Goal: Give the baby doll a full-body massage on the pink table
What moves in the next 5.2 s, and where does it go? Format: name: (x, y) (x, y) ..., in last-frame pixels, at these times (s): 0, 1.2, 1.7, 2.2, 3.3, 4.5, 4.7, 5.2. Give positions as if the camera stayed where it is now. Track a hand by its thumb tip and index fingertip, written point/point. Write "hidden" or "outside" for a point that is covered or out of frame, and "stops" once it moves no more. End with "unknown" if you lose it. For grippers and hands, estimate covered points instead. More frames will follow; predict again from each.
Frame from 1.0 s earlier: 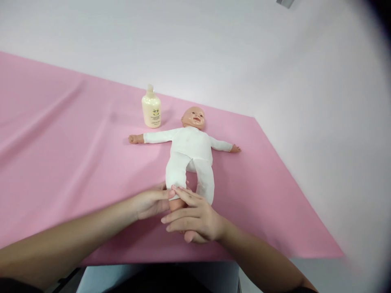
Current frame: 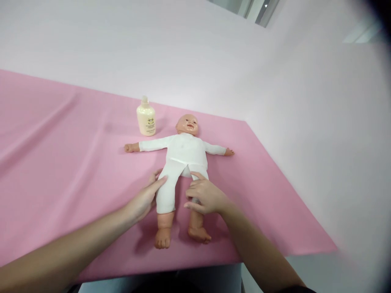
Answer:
left hand: (170, 176)/(167, 171) (180, 244)/(203, 216) (178, 234)/(193, 198) (178, 227)/(192, 192) (179, 213)/(186, 215) (183, 228)/(189, 227) (183, 227)/(189, 227) (179, 222)/(192, 219)
right hand: (183, 209)/(193, 203) (197, 188)/(195, 198) (214, 212)/(192, 197) (188, 217)/(181, 197) (188, 227)/(192, 210) (203, 235)/(188, 221) (205, 232)/(186, 221) (198, 200)/(189, 198)

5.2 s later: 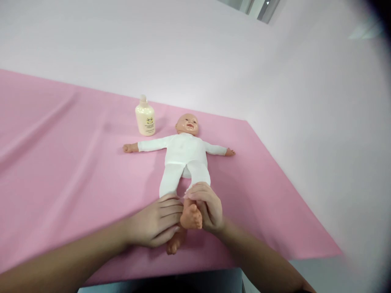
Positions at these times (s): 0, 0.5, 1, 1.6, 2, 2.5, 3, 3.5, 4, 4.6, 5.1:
left hand: (178, 225)/(191, 223) (174, 219)/(185, 217) (173, 217)/(182, 219) (175, 227)/(186, 222) (175, 221)/(185, 222) (175, 220)/(180, 226) (178, 226)/(186, 229) (183, 234)/(189, 234) (181, 228)/(192, 227) (182, 231)/(190, 231) (183, 232)/(189, 234)
right hand: (198, 203)/(188, 201) (178, 209)/(178, 204) (189, 207)/(184, 205) (179, 229)/(187, 210) (185, 235)/(187, 217) (187, 236)/(184, 224) (193, 242)/(187, 225) (201, 243)/(186, 231) (183, 228)/(186, 211) (199, 238)/(186, 222) (185, 232)/(183, 223)

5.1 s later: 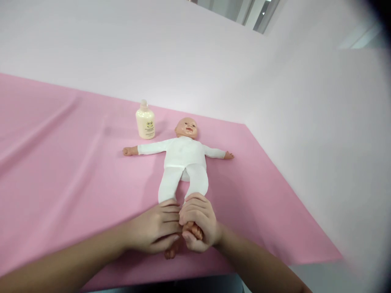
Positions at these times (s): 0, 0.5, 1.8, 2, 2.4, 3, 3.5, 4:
left hand: (181, 237)/(188, 238) (178, 231)/(191, 231) (178, 232)/(189, 231) (174, 226)/(186, 227) (171, 216)/(183, 218) (176, 233)/(185, 208) (172, 225)/(180, 205) (177, 233)/(181, 200)
right hand: (184, 237)/(181, 227) (176, 237)/(183, 214) (179, 236)/(175, 211) (174, 227)/(181, 198) (186, 213)/(183, 212) (175, 216)/(176, 208) (184, 205)/(177, 196) (177, 215)/(178, 212)

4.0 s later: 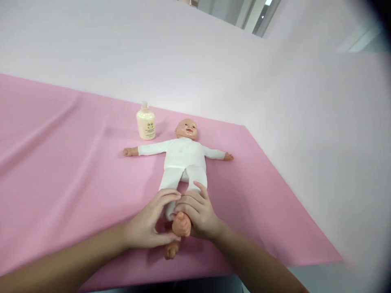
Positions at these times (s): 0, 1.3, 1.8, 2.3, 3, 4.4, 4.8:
left hand: (177, 232)/(181, 199) (178, 233)/(187, 205) (179, 232)/(188, 206) (182, 232)/(188, 206) (182, 240)/(189, 205) (177, 225)/(184, 193) (176, 223)/(182, 192)
right hand: (177, 215)/(177, 212) (179, 239)/(177, 222) (180, 235)/(180, 228) (190, 240)/(180, 228) (182, 245)/(172, 235) (174, 241)/(178, 203) (175, 223)/(175, 204)

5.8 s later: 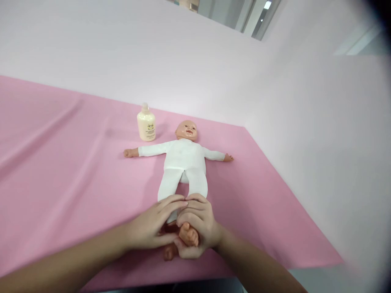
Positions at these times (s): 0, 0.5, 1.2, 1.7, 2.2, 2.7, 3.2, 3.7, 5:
left hand: (179, 236)/(188, 204) (179, 237)/(188, 204) (181, 240)/(188, 203) (180, 240)/(189, 203) (180, 242)/(189, 205) (177, 225)/(180, 193) (173, 215)/(177, 191) (173, 216)/(182, 198) (177, 227)/(187, 204)
right hand: (178, 240)/(180, 229) (178, 239)/(180, 232) (188, 247)/(179, 234) (183, 240)/(173, 238) (174, 247)/(169, 235) (169, 236)/(178, 195) (171, 220)/(175, 188) (174, 239)/(182, 217) (185, 246)/(178, 240)

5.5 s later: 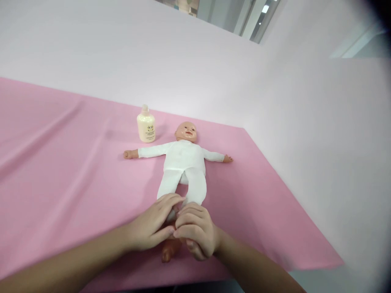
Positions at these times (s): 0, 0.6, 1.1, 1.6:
left hand: (177, 228)/(185, 201) (176, 233)/(189, 203) (174, 227)/(186, 212) (173, 208)/(175, 217)
right hand: (185, 245)/(174, 238) (182, 241)/(173, 238) (179, 239)/(179, 210) (182, 238)/(182, 232)

